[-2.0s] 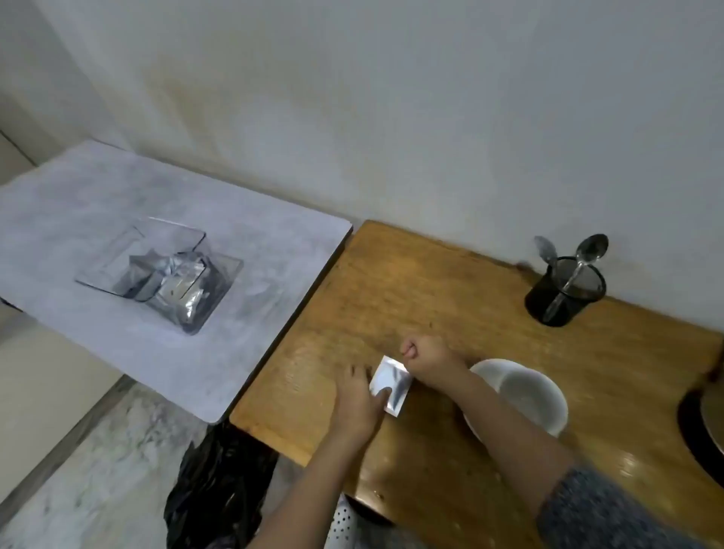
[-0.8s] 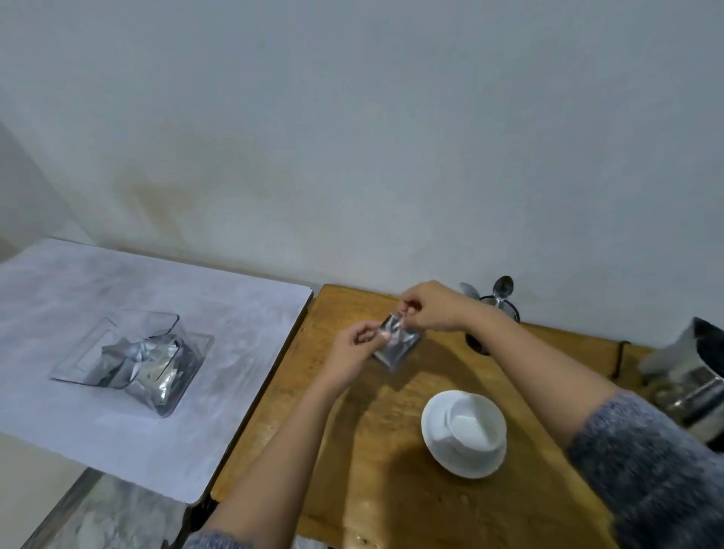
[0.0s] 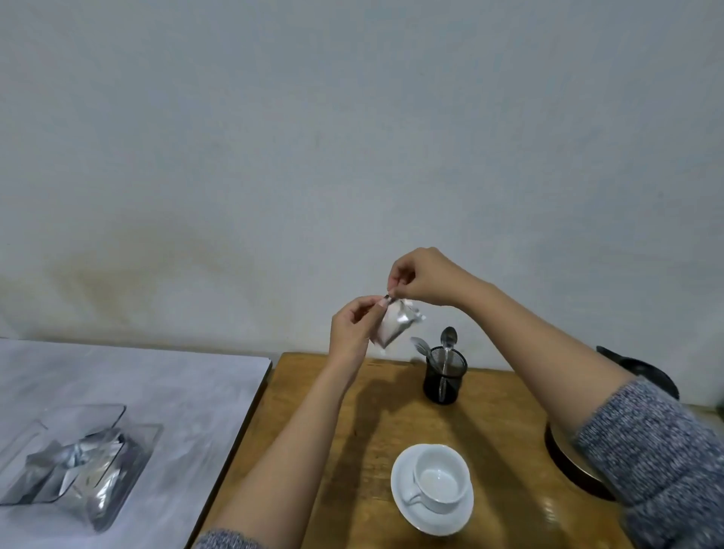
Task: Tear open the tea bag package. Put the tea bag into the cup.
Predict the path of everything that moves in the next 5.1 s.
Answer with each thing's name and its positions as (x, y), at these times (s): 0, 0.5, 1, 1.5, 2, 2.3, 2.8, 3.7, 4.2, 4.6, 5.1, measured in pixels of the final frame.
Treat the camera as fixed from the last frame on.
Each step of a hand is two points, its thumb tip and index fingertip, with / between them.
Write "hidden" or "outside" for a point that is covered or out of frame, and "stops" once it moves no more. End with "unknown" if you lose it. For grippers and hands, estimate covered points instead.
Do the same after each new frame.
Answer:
silver foil tea packet: (396, 323) (375, 336) (361, 344) (318, 350) (301, 349) (289, 344) (257, 344) (265, 422) (359, 398) (436, 409) (467, 425)
narrow silver foil strip: hidden hidden hidden hidden (310, 342) (294, 342) (302, 381) (309, 514) (315, 512) stops
left hand: (385, 303)/(388, 301) (371, 309)/(377, 313) (355, 322)/(362, 324) (318, 327)/(316, 340) (297, 324)/(297, 337) (281, 317)/(286, 326) (244, 320)/(250, 324) (257, 397)/(264, 402) (351, 375)/(354, 374) (428, 391)/(425, 389) (452, 421)/(449, 412)
right hand: (393, 292)/(390, 293) (390, 304)/(377, 312) (362, 316)/(355, 321) (335, 353)/(332, 360) (316, 355)/(315, 364) (302, 347)/(298, 355) (309, 361)/(307, 370) (322, 485)/(318, 484) (345, 421)/(351, 418) (447, 421)/(442, 420) (467, 438)/(470, 441)

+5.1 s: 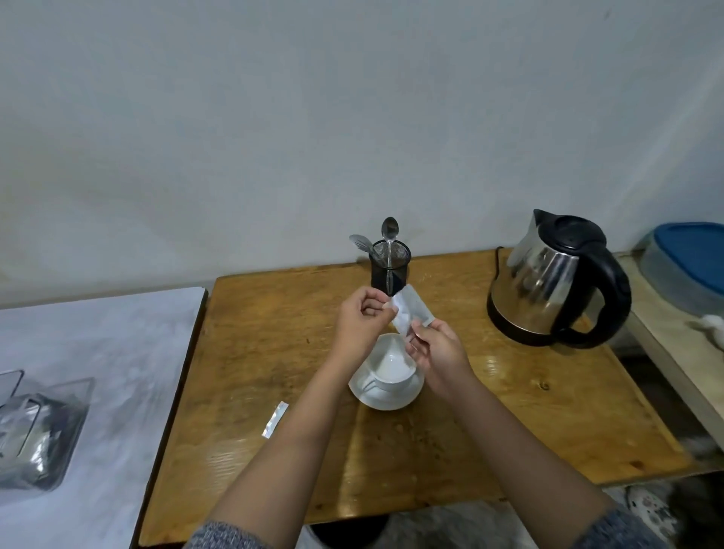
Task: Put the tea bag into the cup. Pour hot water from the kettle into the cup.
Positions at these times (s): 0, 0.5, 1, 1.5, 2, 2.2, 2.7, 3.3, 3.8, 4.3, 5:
silver foil tea packet: (409, 310) (408, 342) (394, 350) (385, 351) (386, 350) (386, 352) (389, 351) (378, 339) (288, 381) (281, 417) (280, 417)
left hand: (394, 310)/(389, 302) (398, 334)/(400, 324) (380, 346)/(386, 347) (375, 353)/(378, 362) (375, 352)/(374, 363) (374, 352)/(375, 359) (376, 350)/(376, 357) (365, 342)/(362, 354) (269, 389)/(272, 397) (263, 429)/(265, 425) (273, 435)/(265, 414)
right hand: (411, 323)/(414, 325) (421, 339)/(424, 337) (399, 336)/(403, 343) (398, 337)/(397, 344) (398, 343)/(403, 348) (398, 348)/(396, 346) (404, 344)/(399, 343) (389, 337)/(392, 342) (293, 377)/(303, 376) (294, 423)/(285, 409) (289, 440)/(287, 404)

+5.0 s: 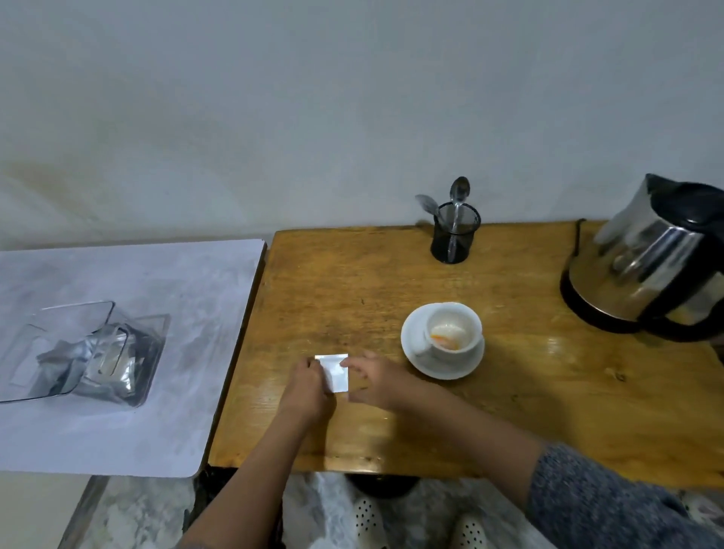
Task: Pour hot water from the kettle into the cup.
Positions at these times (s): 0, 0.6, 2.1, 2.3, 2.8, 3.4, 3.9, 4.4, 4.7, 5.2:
steel electric kettle with black handle: (645, 258) (645, 258) (515, 308) (514, 309) (509, 296) (518, 292) (520, 285) (518, 281) stops
left hand: (327, 388)/(319, 368) (418, 340)/(424, 338) (419, 337)/(425, 331) (419, 336)/(421, 329) stops
right hand: (343, 395)/(341, 361) outside (574, 215)/(587, 254) (532, 217)/(555, 251) (478, 216)/(496, 232) (474, 222)/(494, 237) (465, 217)/(483, 229) stops

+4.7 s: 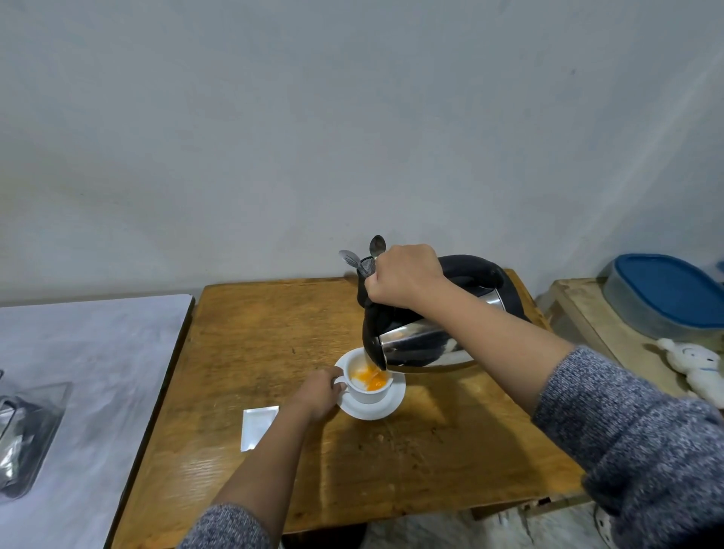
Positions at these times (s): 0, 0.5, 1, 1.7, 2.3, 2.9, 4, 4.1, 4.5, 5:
steel electric kettle with black handle: (437, 323) (436, 321) (433, 315) (424, 306) (422, 306) (447, 331) (527, 296) (532, 286) (542, 293) (535, 285)
right hand: (375, 268)/(390, 276) (372, 268)/(388, 275) (365, 265)/(371, 266) (349, 271)/(369, 278) (350, 270)/(363, 273) (430, 250)/(446, 266) (617, 304)/(593, 310) (623, 294)/(599, 303) (621, 305)/(596, 314) (610, 292)/(591, 301)

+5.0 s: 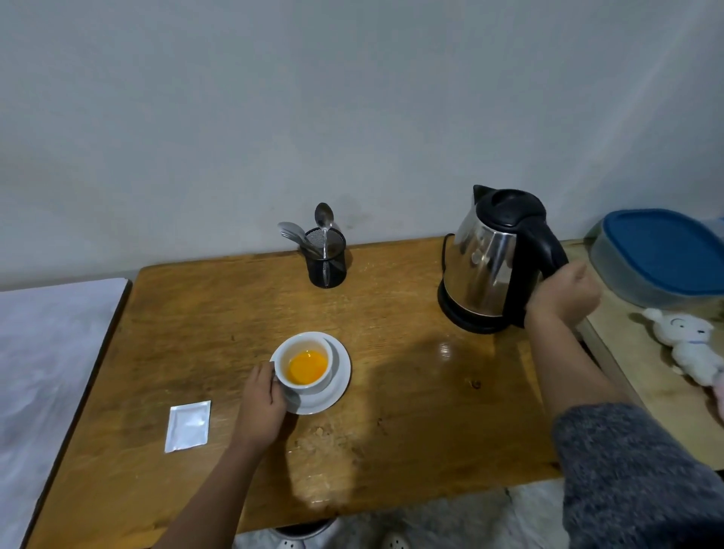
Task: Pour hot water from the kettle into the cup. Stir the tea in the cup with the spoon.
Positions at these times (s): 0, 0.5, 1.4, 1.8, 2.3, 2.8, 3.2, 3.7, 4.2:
steel electric kettle with black handle: (494, 258) (505, 258) (493, 259) (509, 264) (489, 263) (496, 269) (495, 267) (511, 269) (511, 269)
right hand: (580, 266)/(554, 279) (596, 267)/(571, 280) (589, 258)/(569, 272) (607, 267)/(589, 277) (586, 251)/(564, 264) (601, 266)/(582, 276) (595, 263)/(579, 261) (335, 245)/(325, 245) (321, 243)/(325, 241)

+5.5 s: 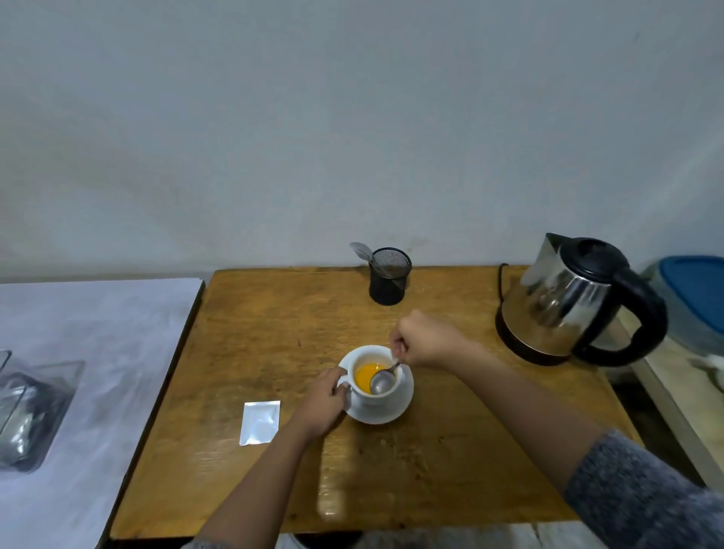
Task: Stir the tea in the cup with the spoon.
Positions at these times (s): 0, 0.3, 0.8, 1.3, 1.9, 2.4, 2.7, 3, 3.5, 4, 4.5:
metal spoon: (393, 370) (378, 372) (383, 366) (376, 357) (376, 356) (368, 363) (380, 367) (371, 370) (378, 375) (397, 350) (454, 370)
right hand: (408, 347)/(399, 358) (384, 357)/(379, 354) (377, 352)/(374, 356) (374, 343)/(370, 345) (373, 342)/(370, 344) (367, 349)/(363, 353) (379, 354)/(377, 359) (369, 355)/(367, 359) (381, 362)/(377, 367) (412, 340)/(404, 341) (483, 386)/(481, 383)

